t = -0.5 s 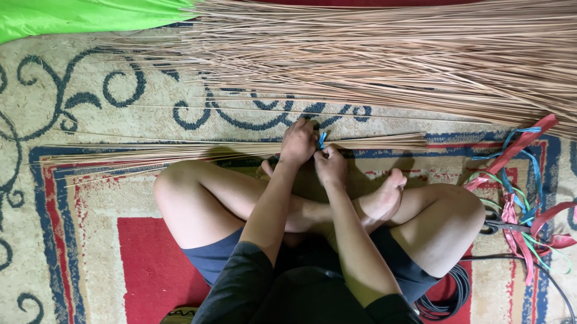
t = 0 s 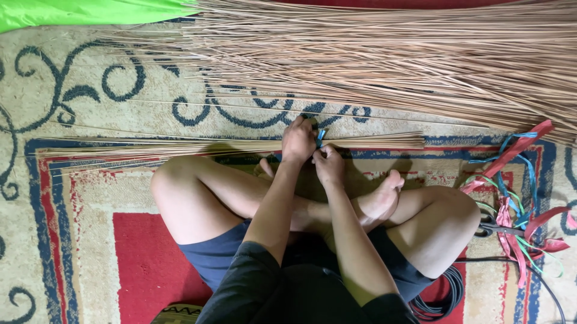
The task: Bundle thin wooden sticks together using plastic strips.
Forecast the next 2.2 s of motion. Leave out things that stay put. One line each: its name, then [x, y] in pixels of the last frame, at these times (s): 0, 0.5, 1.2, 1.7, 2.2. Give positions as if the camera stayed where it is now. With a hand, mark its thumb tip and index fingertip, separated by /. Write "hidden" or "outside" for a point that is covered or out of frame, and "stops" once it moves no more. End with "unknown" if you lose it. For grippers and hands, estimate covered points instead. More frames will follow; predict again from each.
left hand: [316, 134]/[310, 134] [321, 147]/[314, 144] [315, 142]/[310, 145] [322, 157]/[315, 158] [320, 156]/[316, 158]
right hand: [316, 154]/[314, 156] [323, 152]/[322, 150] [325, 156]/[324, 153] [325, 148]/[331, 148] [326, 146]/[331, 147]

